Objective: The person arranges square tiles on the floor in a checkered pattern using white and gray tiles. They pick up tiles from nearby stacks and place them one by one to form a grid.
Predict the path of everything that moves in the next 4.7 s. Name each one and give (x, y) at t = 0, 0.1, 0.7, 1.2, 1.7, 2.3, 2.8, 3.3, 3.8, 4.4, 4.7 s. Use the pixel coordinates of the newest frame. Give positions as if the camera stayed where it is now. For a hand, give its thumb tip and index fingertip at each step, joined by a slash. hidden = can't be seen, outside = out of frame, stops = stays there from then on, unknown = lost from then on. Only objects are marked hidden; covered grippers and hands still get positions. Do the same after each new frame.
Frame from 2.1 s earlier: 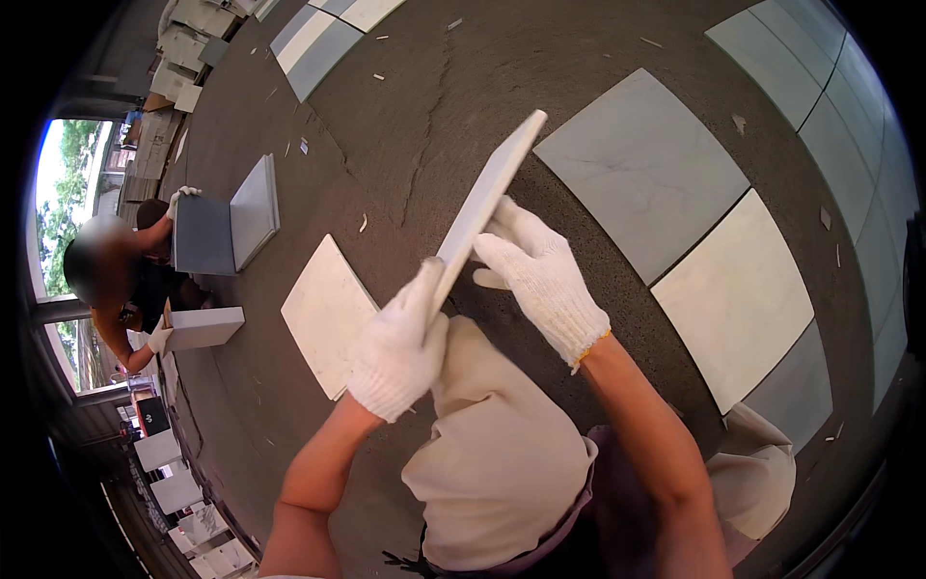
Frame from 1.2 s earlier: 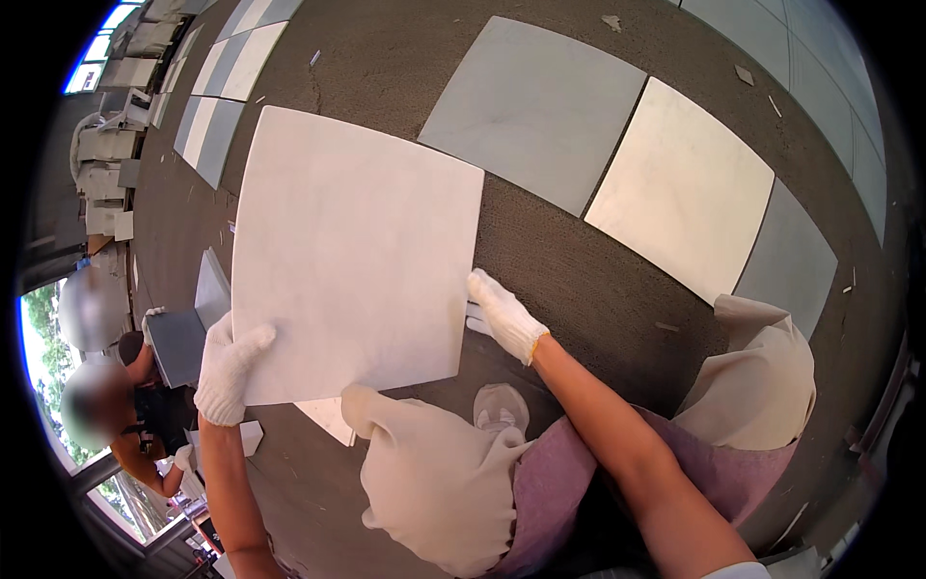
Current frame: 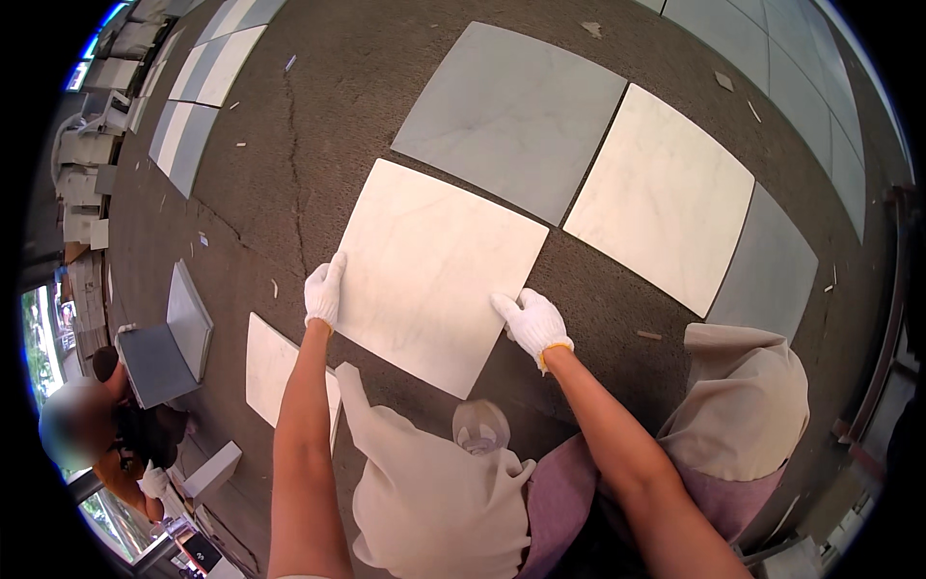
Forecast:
left hand: (339, 255)/(342, 282) (341, 252)/(341, 279) (349, 250)/(341, 264) (352, 250)/(341, 267) (352, 251)/(342, 268) (351, 250)/(342, 267) (353, 249)/(344, 268) (349, 245)/(338, 255) (434, 306)/(426, 293) (436, 321)/(419, 296) (440, 324)/(421, 294)
right hand: (497, 299)/(513, 310) (496, 298)/(513, 310) (500, 302)/(512, 316) (502, 301)/(516, 312) (503, 301)/(525, 310) (503, 301)/(525, 310) (503, 300)/(524, 315) (511, 297)/(528, 316) (517, 299)/(539, 310) (696, 263)/(697, 279) (694, 329)/(698, 335)

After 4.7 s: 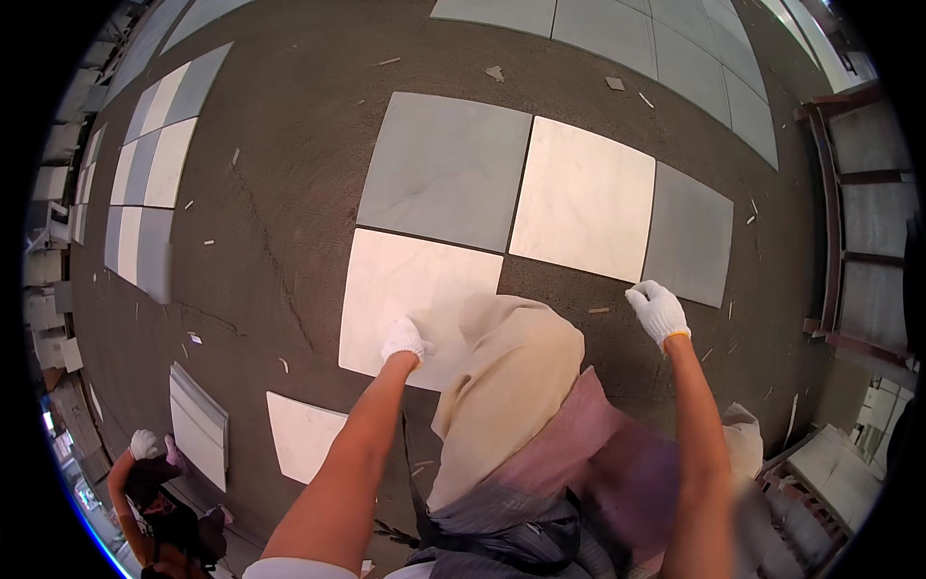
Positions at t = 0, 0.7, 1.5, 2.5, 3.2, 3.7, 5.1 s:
gray square tile: (197, 433) (197, 433) (197, 433) (202, 440) (202, 443) (225, 475) (341, 548)
left hand: (433, 349)/(409, 331) (473, 420)/(459, 413) (372, 468)/(361, 461) (228, 449)/(235, 449) (219, 466)/(222, 464) (239, 500)/(242, 494) (407, 568)/(390, 571)
right hand: (630, 293)/(636, 295) (546, 336)/(570, 295) (561, 309)/(577, 278) (296, 425)/(281, 414) (295, 428)/(281, 416) (293, 428)/(279, 417) (309, 483)/(310, 468)

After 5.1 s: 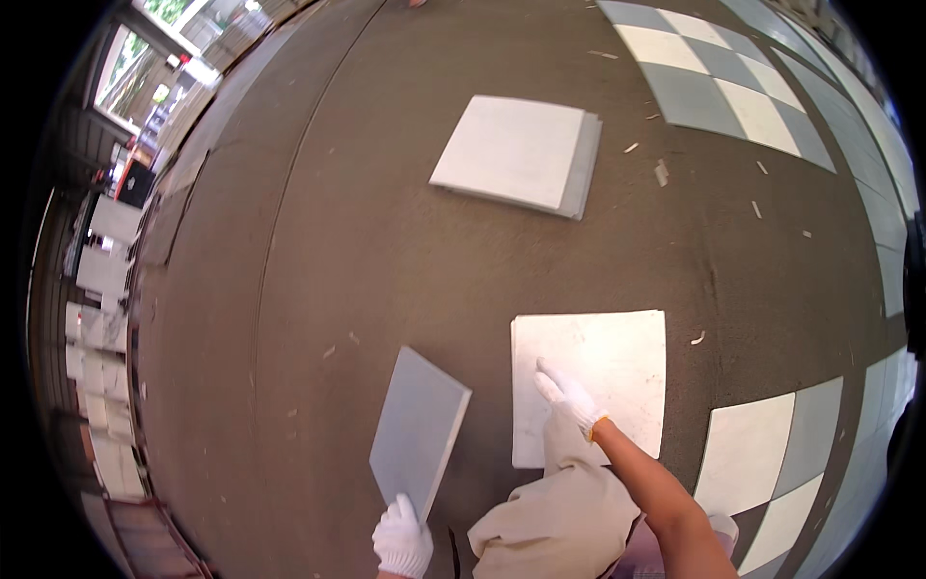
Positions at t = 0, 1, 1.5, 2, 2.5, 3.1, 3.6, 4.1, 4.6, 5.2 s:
gray square tile: (418, 430) (443, 453) (425, 465) (569, 437) (784, 545) outside (715, 578) (718, 571) stops
left hand: (419, 525)/(398, 501) (389, 469)/(414, 469) (377, 449)/(355, 426) (421, 328)/(421, 328) (774, 446)/(752, 431) (706, 526)/(702, 505) (718, 520)/(711, 503) (719, 520)/(711, 505) (734, 523)/(733, 507) (721, 514)/(725, 505)
right hand: (539, 377)/(539, 363) (576, 545)/(591, 535) (554, 517)/(566, 505) (625, 436)/(620, 400) (780, 541)/(774, 526) outside (707, 577)/outside stops

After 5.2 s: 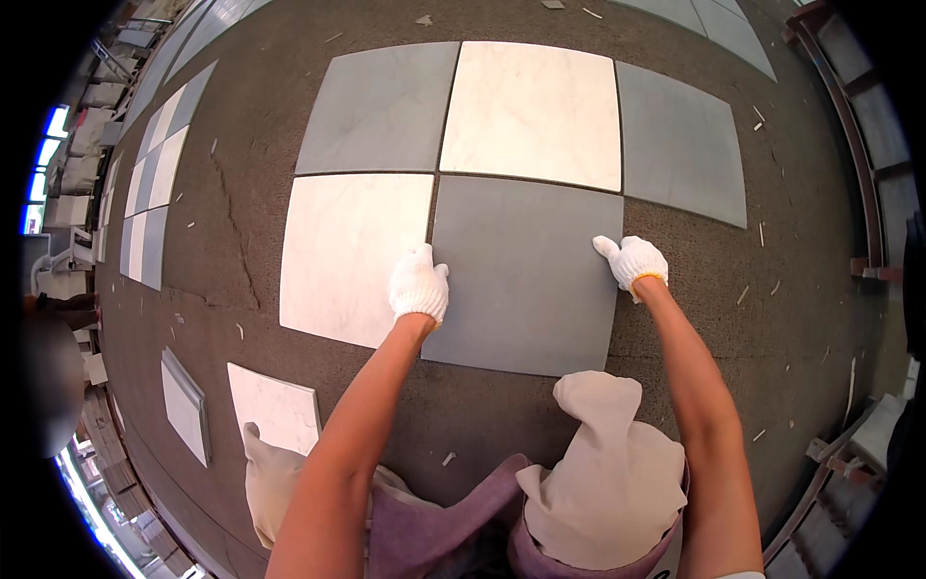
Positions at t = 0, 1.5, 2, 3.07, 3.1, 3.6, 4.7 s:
white marble tile with dark specks: (275, 407) (275, 407) (275, 407) (305, 410) (305, 410) (287, 416) (254, 426)
left hand: (441, 267)/(427, 262) (439, 266)/(427, 262) (442, 266)/(429, 262) (316, 475)/(325, 480) (316, 475)/(325, 480) (317, 472)/(326, 476) (254, 482)/(262, 477)
right hand: (598, 238)/(623, 258) (596, 237)/(619, 257) (597, 237)/(624, 254) (293, 372)/(305, 358) (296, 382)/(308, 367) (312, 405)/(319, 384) (294, 411)/(313, 377)

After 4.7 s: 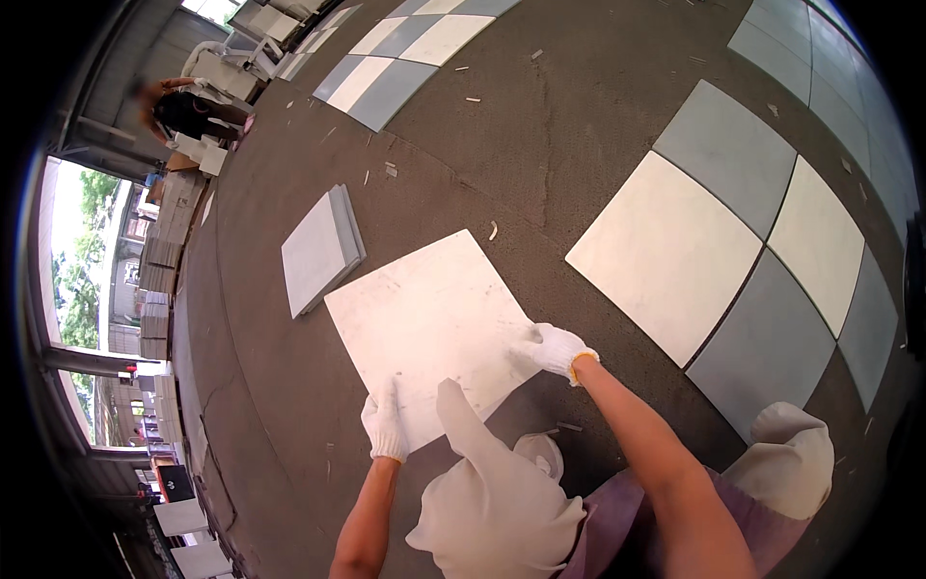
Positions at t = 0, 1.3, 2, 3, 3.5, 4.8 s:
white marble tile with dark specks: (430, 330) (565, 305) (841, 353) (814, 442) (820, 437) (802, 436)
left hand: (388, 384)/(397, 384) (497, 353)/(486, 327) (811, 340)/(790, 314) (794, 422)/(786, 406) (799, 414)/(791, 398) (827, 397)/(823, 385)
right hand: (513, 348)/(539, 326) (610, 278)/(619, 270) (879, 379)/(876, 373) (831, 459)/(830, 462) (837, 447)/(835, 457) (835, 446)/(833, 462)

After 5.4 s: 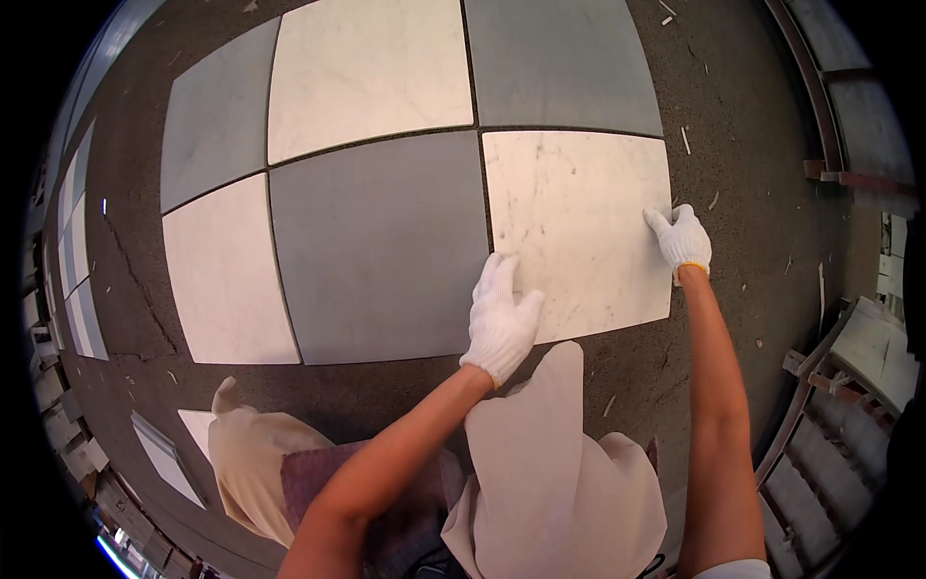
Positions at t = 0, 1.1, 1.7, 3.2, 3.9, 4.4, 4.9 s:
white marble tile with dark specks: (582, 232) (585, 225) (527, 267) (527, 267) (527, 267) (527, 267) hidden
white marble square tile: (195, 428) (195, 428) (195, 428) (257, 520) stops
left hand: (535, 293)/(508, 257) (530, 291)/(512, 256) (211, 300)/(221, 289) (308, 524)/(305, 516) (305, 502)/(317, 497) (315, 521)/(323, 519) (216, 498)/(217, 501)
right hand: (650, 214)/(677, 218) (651, 210)/(675, 212) (267, 229)/(297, 207) (280, 335)/(256, 284) (281, 314)/(256, 276) (304, 288)/(276, 251) (247, 421)/(213, 394)

